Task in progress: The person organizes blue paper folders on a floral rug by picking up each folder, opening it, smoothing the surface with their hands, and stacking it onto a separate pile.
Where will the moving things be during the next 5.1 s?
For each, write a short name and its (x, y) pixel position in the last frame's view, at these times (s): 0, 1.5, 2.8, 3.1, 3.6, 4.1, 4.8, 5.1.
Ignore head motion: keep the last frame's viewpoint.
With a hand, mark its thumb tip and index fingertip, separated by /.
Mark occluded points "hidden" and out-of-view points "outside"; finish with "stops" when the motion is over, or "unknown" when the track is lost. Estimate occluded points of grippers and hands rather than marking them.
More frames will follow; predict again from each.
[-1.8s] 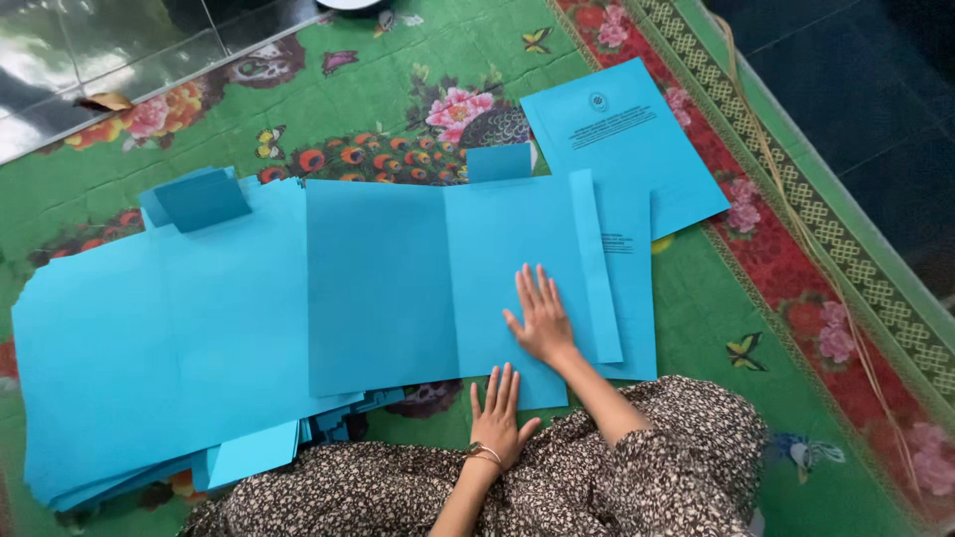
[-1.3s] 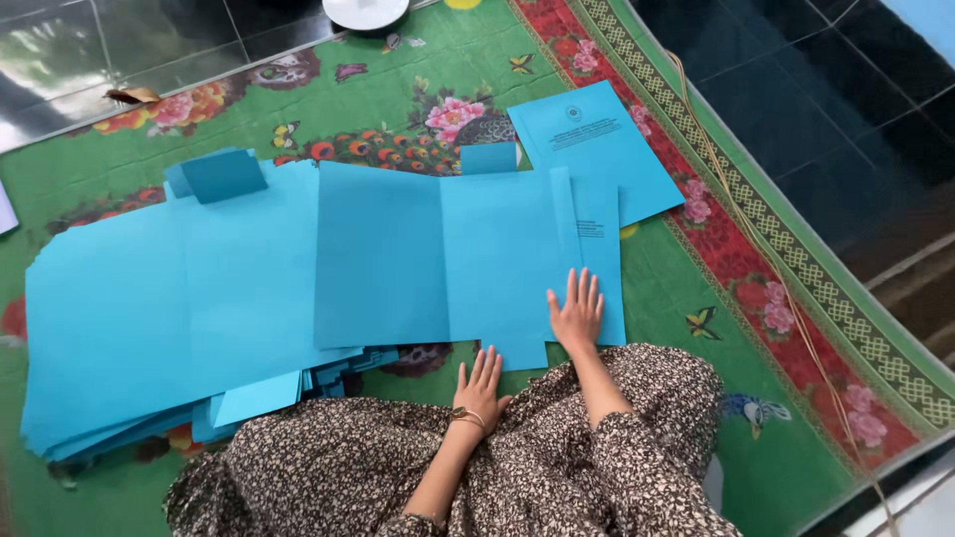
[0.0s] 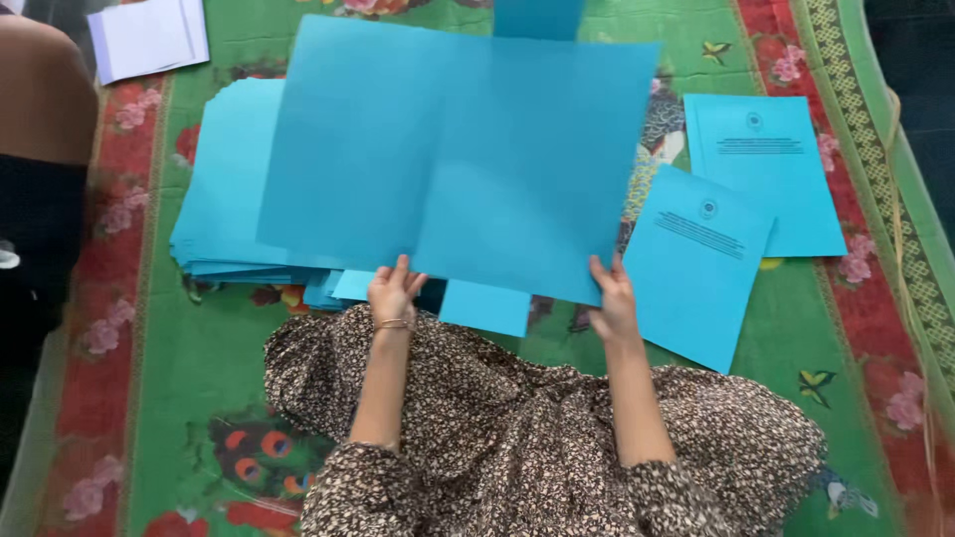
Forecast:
blue paper folder: (448, 164) (337, 177) stops
blue paper folder: (694, 268) (682, 266) (595, 256) (610, 254) stops
left hand: (403, 254)/(399, 269) (620, 351)/(609, 301) (539, 317)/(536, 325) (546, 332)/(508, 324) (612, 299)/(598, 264) (627, 211)/(622, 182) (597, 338)/(601, 299) (601, 336)/(604, 295)
right hand: (594, 257)/(602, 242) (678, 341)/(726, 347) (604, 338)/(607, 320) (626, 325)/(629, 312) (641, 293)/(666, 277) (646, 293)/(670, 277) (618, 253)/(647, 230) (625, 192)/(653, 168)

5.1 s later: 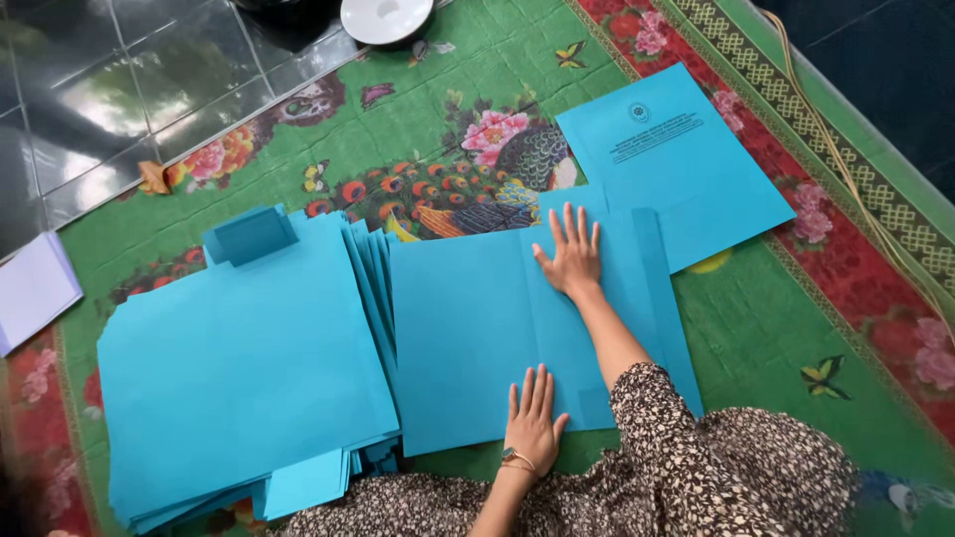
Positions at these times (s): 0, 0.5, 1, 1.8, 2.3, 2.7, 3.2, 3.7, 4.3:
left hand: (570, 413)/(553, 373) (567, 411)/(549, 372) (566, 410)/(548, 373) (566, 409)/(549, 370) (567, 394)/(549, 355) (590, 458)/(548, 365) (586, 455)/(546, 364) (591, 459)/(545, 364) (582, 483)/(575, 441)
right hand: (534, 246)/(552, 208) (534, 258)/(557, 211) (594, 271)/(650, 252) (650, 354)/(664, 309) (645, 392)/(666, 340) (619, 443)/(643, 372) (552, 410)/(555, 362) (641, 325)/(672, 295) (705, 329)/(713, 315)

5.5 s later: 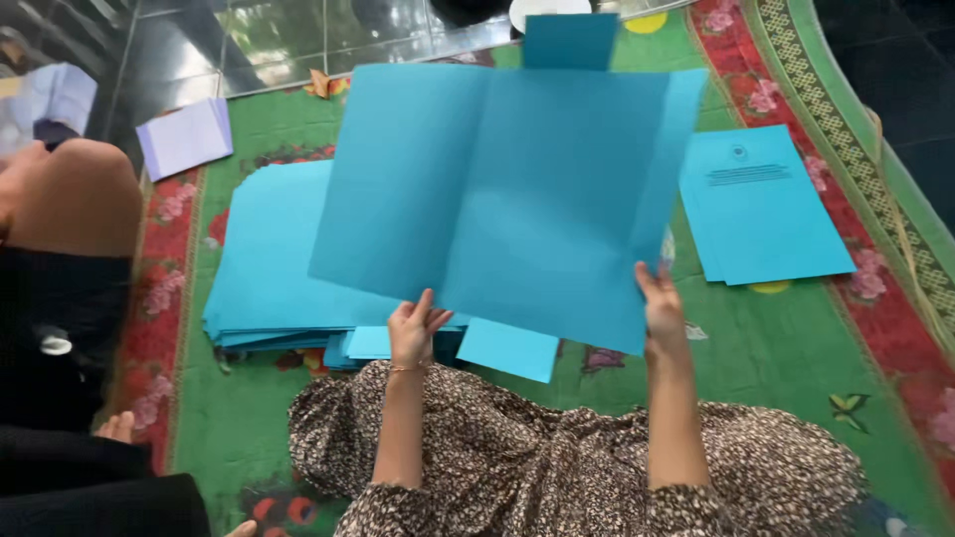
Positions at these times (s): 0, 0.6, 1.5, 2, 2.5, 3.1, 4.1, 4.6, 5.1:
blue paper folder: (489, 201) (366, 250) (347, 239) stops
blue paper folder: (770, 204) (770, 204) (770, 204) (762, 192) (679, 272) (647, 286) (612, 267) (589, 275) (593, 280)
left hand: (428, 292)/(425, 304) (338, 327)/(337, 340) (599, 392)/(578, 345) (598, 392)/(583, 342) (599, 392)/(575, 339) (601, 388)/(586, 343) (523, 398)/(529, 354) (589, 382)/(581, 382) (603, 290)/(591, 263)
right hand: (640, 268)/(654, 258) (482, 276)/(490, 269) (696, 300)/(694, 291) (684, 268)/(720, 255) (587, 358)/(609, 331) (682, 354)/(716, 363) (545, 371)/(553, 336) (638, 323)/(652, 307) (644, 314)/(680, 297)

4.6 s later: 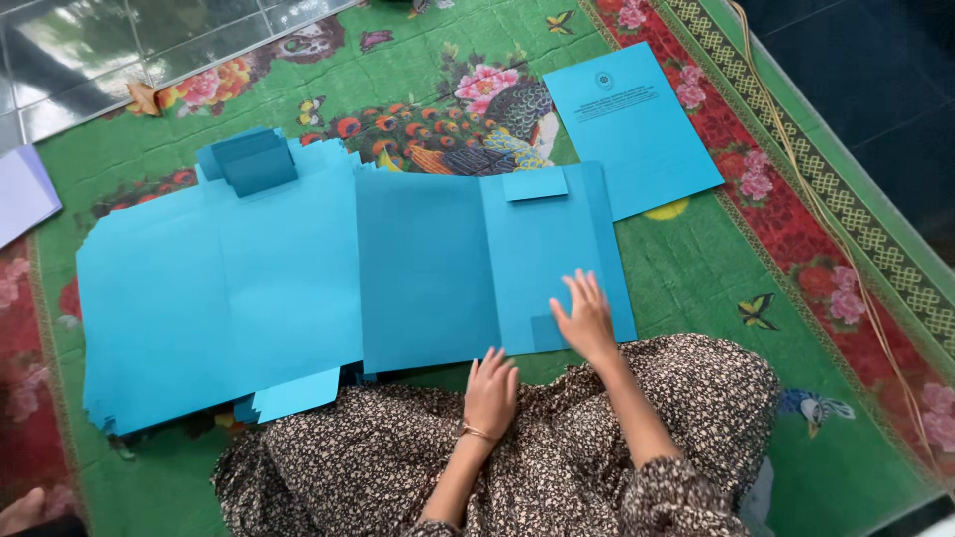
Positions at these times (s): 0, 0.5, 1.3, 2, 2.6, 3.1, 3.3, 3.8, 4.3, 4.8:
left hand: (519, 371)/(514, 371) (516, 270)/(498, 244) (503, 233)/(484, 209) (521, 338)/(499, 307) (523, 395)/(504, 363) (534, 375)/(503, 325) stops
right hand: (549, 304)/(560, 283) (558, 288)/(588, 261) (559, 287)/(588, 261) (557, 292)/(585, 266) (556, 301)/(585, 273) (509, 268)/(520, 236) (496, 232)/(515, 205) (494, 199)/(506, 166) (506, 211)/(541, 186) (470, 213)/(495, 173)

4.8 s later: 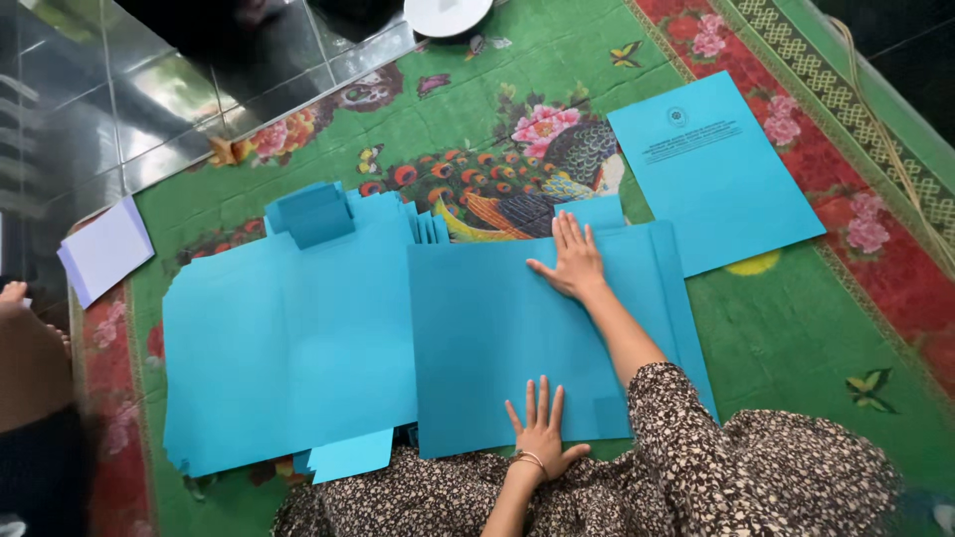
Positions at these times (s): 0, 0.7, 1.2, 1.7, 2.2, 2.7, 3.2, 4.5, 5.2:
left hand: (593, 446)/(561, 386) (597, 444)/(563, 383) (592, 438)/(560, 383) (583, 299)/(574, 268) (586, 338)/(566, 304) (578, 345)/(560, 315) (568, 293)/(552, 265) (589, 401)/(564, 363) (593, 406)/(566, 369)
right hand: (528, 260)/(555, 216) (532, 240)/(570, 206) (573, 235)/(614, 203) (593, 280)/(610, 248) (596, 279)/(610, 247) (597, 289)/(612, 257) stops

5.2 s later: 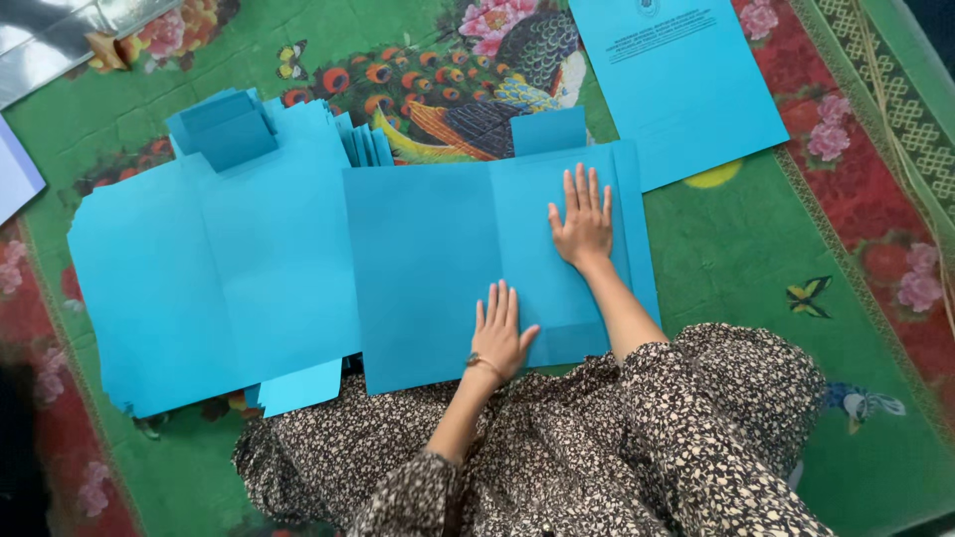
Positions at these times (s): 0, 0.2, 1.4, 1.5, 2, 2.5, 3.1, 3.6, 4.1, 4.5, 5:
blue paper folder: (501, 265) (503, 247) (494, 277) (492, 277) (502, 280) (501, 276) (491, 278) (496, 259) (492, 236) stops
left hand: (542, 327)/(516, 291) (535, 246)/(510, 211) (522, 283)/(502, 249) (522, 283)/(501, 250) (523, 284)/(502, 250) (520, 282)/(499, 248) (520, 282)/(500, 248) (519, 261)/(497, 225) (517, 244)/(494, 207) (518, 242)/(493, 206) (536, 270)/(510, 224)
right hand: (550, 208)/(566, 173) (558, 204)/(577, 170) (519, 246)/(530, 212) (539, 242)/(559, 209) (569, 207)/(617, 182) (571, 196)/(614, 164) (567, 229)/(608, 195) (569, 215)/(619, 186) (588, 245)/(623, 212) (604, 242)/(632, 204) (595, 293)/(622, 220)

